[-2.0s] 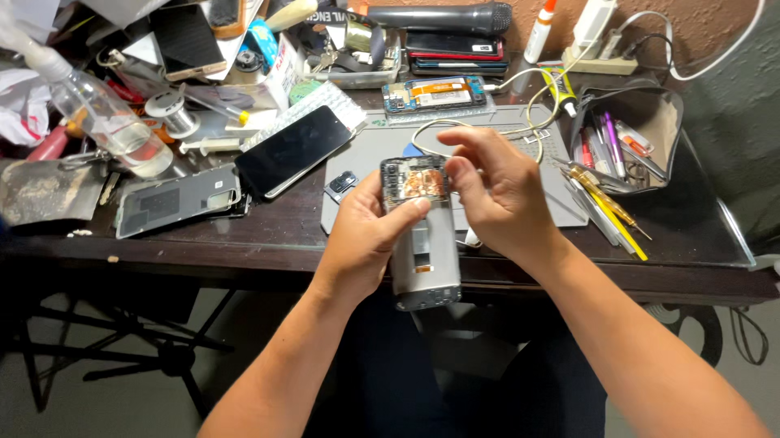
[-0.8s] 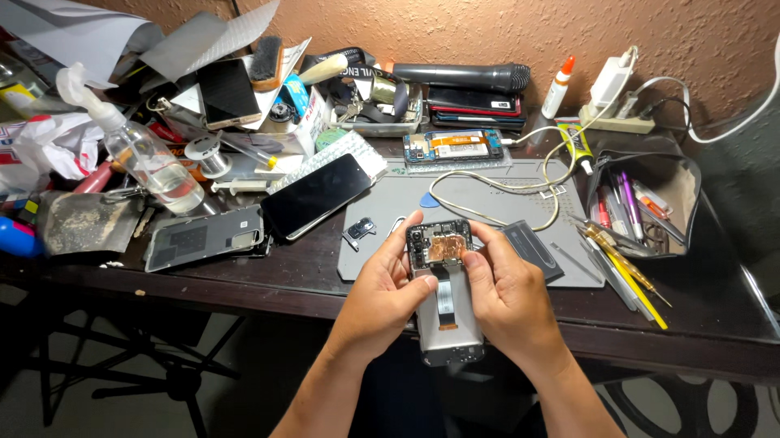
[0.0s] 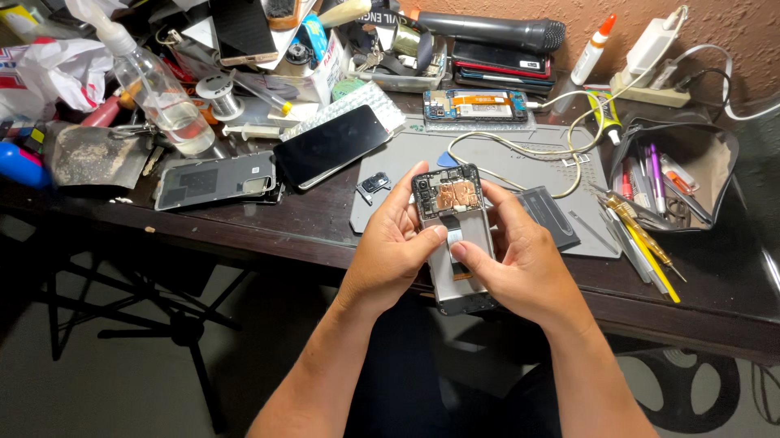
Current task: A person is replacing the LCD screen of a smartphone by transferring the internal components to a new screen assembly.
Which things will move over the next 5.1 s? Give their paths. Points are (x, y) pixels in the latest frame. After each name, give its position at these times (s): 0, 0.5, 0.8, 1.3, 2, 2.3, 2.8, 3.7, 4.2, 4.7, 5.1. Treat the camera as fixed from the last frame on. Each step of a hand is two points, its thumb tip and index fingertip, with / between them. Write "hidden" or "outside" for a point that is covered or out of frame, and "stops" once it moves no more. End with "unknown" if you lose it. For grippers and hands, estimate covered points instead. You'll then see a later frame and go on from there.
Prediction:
smartphone screen assembly with motherboard: (457, 240) (462, 237) (461, 237) (459, 237) (428, 217) (402, 197) (411, 203) (409, 186) (400, 182) (396, 182) (396, 187)
black phone battery: (550, 219) (550, 219) (550, 219) (550, 219) (550, 219) (540, 219) (548, 217) (428, 202) (412, 198) stops
left hand: (442, 229)/(427, 159) (451, 237)/(441, 156) (452, 229)/(449, 169) (451, 216)/(446, 178) (426, 192)/(404, 159) (392, 174)/(381, 152) (387, 184)/(393, 155) (366, 169)/(386, 175) (363, 168)/(390, 164) (360, 171)/(386, 161) (357, 171)/(384, 157)
right hand: (457, 247)/(471, 181) (458, 235)/(458, 186) (464, 231)/(464, 192) (470, 224)/(462, 202) (565, 210)/(563, 196) (533, 247)/(544, 210) (539, 241)/(557, 194) (444, 218)/(440, 174) (406, 237)/(419, 190) (401, 243)/(417, 196) (432, 221)/(425, 186)

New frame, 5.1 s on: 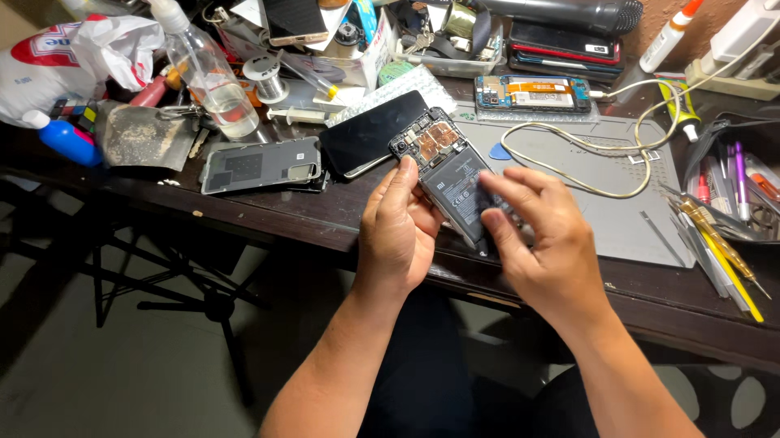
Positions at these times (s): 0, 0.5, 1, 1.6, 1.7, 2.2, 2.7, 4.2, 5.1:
smartphone screen assembly with motherboard: (451, 178) (469, 192) (476, 201) (477, 199) (477, 197) (461, 186) (449, 197) (361, 189) (189, 251)
black phone battery: (464, 195) (480, 210) (485, 219) (490, 218) (489, 216) (471, 205) (451, 220) (369, 200) (193, 261)
left hand: (410, 159)/(439, 145) (466, 192)/(466, 161) (483, 190)/(472, 159) (485, 189)/(474, 161) (483, 189)/(472, 160) (465, 178)/(452, 153) (460, 184)/(480, 157) (343, 160)/(373, 135) (121, 220)/(201, 189)
right hand: (490, 215)/(484, 178) (512, 164)/(505, 151) (490, 158)/(485, 145) (486, 157)/(483, 153) (486, 154)/(481, 149) (487, 199)/(481, 172) (477, 219)/(476, 190) (478, 242)/(471, 225) (340, 181)/(333, 175)

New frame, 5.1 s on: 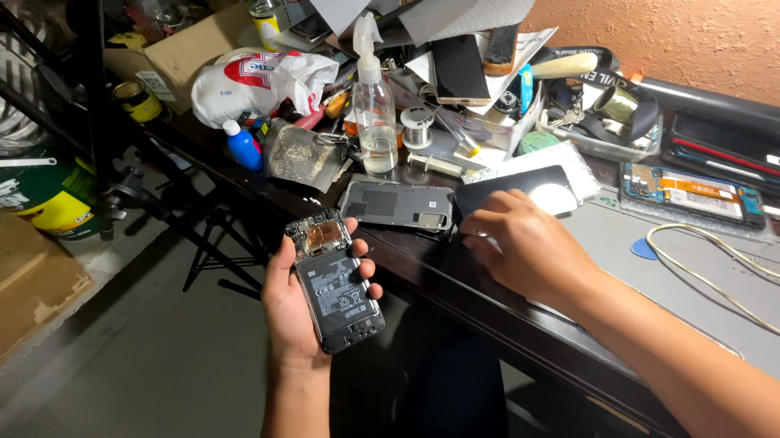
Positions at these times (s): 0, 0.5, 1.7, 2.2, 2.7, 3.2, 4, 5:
smartphone screen assembly with motherboard: (333, 280) (338, 281) (496, 284) (496, 264) (499, 270) (530, 277) (602, 304) (606, 289)
black phone battery: (338, 292) (341, 293) (500, 301) (500, 280) (502, 286) (536, 292) hidden (621, 313)
silver phone midframe: (621, 323) (621, 323) (623, 334) (622, 330) (630, 312) (675, 262) (612, 280) (594, 279)
left hand: (291, 240)/(354, 224) (288, 240)/(360, 226) (499, 266)/(528, 234) (490, 229)/(529, 217) (497, 237)/(533, 223) (484, 218)/(565, 224) (570, 268)/(609, 245) (547, 255)/(607, 234)
right hand: (472, 242)/(466, 234) (473, 205)/(454, 208) (680, 323)/(688, 327) (638, 296)/(657, 297) (671, 286)/(672, 298) (707, 277)/(704, 270) (626, 323)/(634, 316) (592, 329)/(611, 265)

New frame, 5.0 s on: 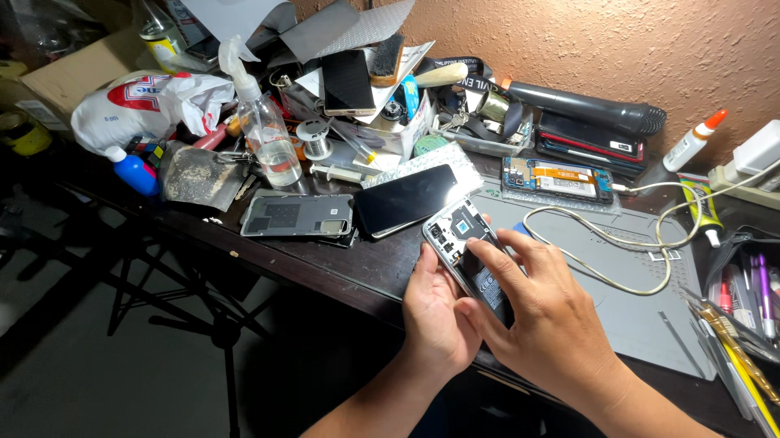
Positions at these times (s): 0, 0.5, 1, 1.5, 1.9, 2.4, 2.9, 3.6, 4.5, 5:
smartphone screen assembly with motherboard: (478, 268) (479, 264) (479, 266) (477, 269) (499, 284) (507, 298) (504, 311) (514, 308) (493, 219) (467, 182)
black phone battery: (491, 287) (491, 288) (489, 286) (490, 294) (507, 303) (513, 315) (506, 330) (518, 326) (497, 239) (472, 200)
silver phone midframe: (475, 262) (476, 259) (477, 261) (476, 266) (499, 284) (507, 298) (504, 311) (514, 308) (493, 219) (467, 182)
left hand: (426, 244)/(476, 219) (423, 245)/(471, 219) (426, 244)/(480, 221) (441, 232)/(491, 227) (496, 251)/(511, 226) (514, 266)/(529, 245) (457, 235)/(527, 248) (480, 222)/(492, 246) (461, 205)/(475, 213) (434, 171)/(447, 178)
right hand: (466, 305)/(472, 246) (470, 304)/(468, 246) (471, 309)/(465, 248) (463, 318)/(467, 247) (514, 206)/(500, 217) (505, 218)/(503, 232) (506, 224)/(515, 242) (518, 217)/(522, 236) (520, 209)/(505, 226) (503, 233)/(497, 259)

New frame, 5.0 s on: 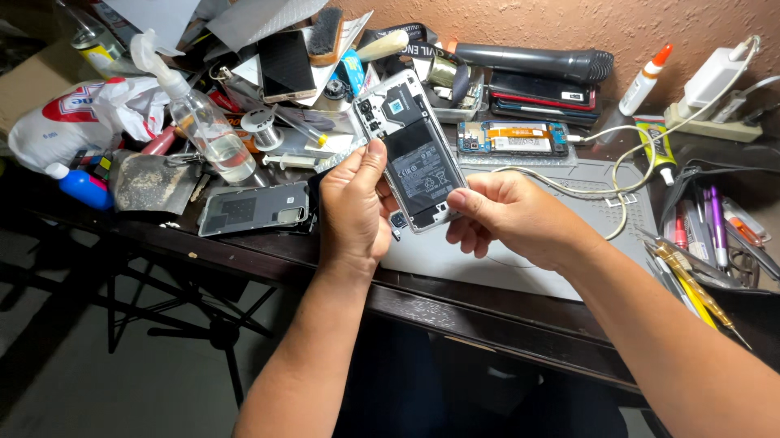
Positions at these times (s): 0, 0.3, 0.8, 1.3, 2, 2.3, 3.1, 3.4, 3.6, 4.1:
smartphone screen assembly with motherboard: (409, 151) (422, 135) (424, 137) (423, 145) (437, 190) (441, 195) (420, 192) (426, 198) (427, 197) (434, 207)
black phone battery: (419, 169) (430, 155) (434, 151) (430, 162) (443, 212) (447, 216) (427, 213) (433, 217) (434, 218) (440, 226)
silver phone midframe: (409, 151) (422, 135) (424, 137) (423, 145) (437, 190) (441, 195) (420, 192) (426, 198) (427, 197) (434, 207)
left hand: (377, 144)/(392, 150) (412, 165)/(426, 181) (433, 191)/(442, 201) (408, 175)/(418, 188) (407, 187)/(416, 193) (411, 194)/(420, 203) (389, 191)/(399, 194) (392, 196)/(402, 200) (395, 197)/(406, 201) (403, 203)/(409, 208)
right hand: (450, 198)/(448, 224) (457, 177)/(454, 205) (464, 172)/(460, 199) (455, 184)/(452, 205) (464, 172)/(442, 172) (475, 163)/(458, 180) (455, 194)/(448, 198) (458, 187)/(455, 202) (457, 185)/(453, 200) (460, 180)/(454, 199)

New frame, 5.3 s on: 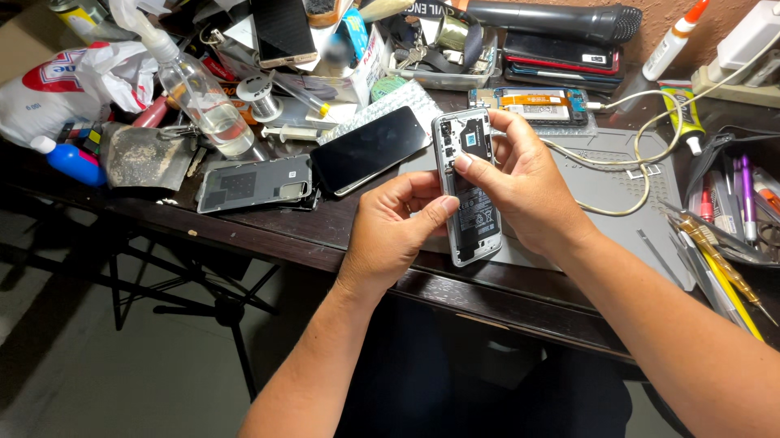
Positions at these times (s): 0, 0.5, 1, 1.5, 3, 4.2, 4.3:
smartphone screen assembly with motherboard: (468, 187) (469, 188) (463, 189) (465, 192) (235, 246) (332, 256) (340, 259)
black phone battery: (474, 213) (476, 214) (469, 218) (472, 218) (244, 261) (332, 274) (339, 276)
silver phone midframe: (468, 187) (469, 188) (463, 189) (465, 192) (235, 246) (332, 256) (340, 259)
left hand: (458, 197)/(453, 179) (454, 194)/(452, 185) (450, 182)/(454, 188) (447, 183)/(452, 191) (188, 240)/(236, 207) (275, 229)/(351, 222) (286, 228)/(361, 226)
right hand: (452, 157)/(468, 112) (453, 162)/(472, 110) (447, 171)/(466, 109) (445, 175)/(460, 111) (302, 205)/(299, 190) (423, 204)/(414, 188) (433, 194)/(435, 184)

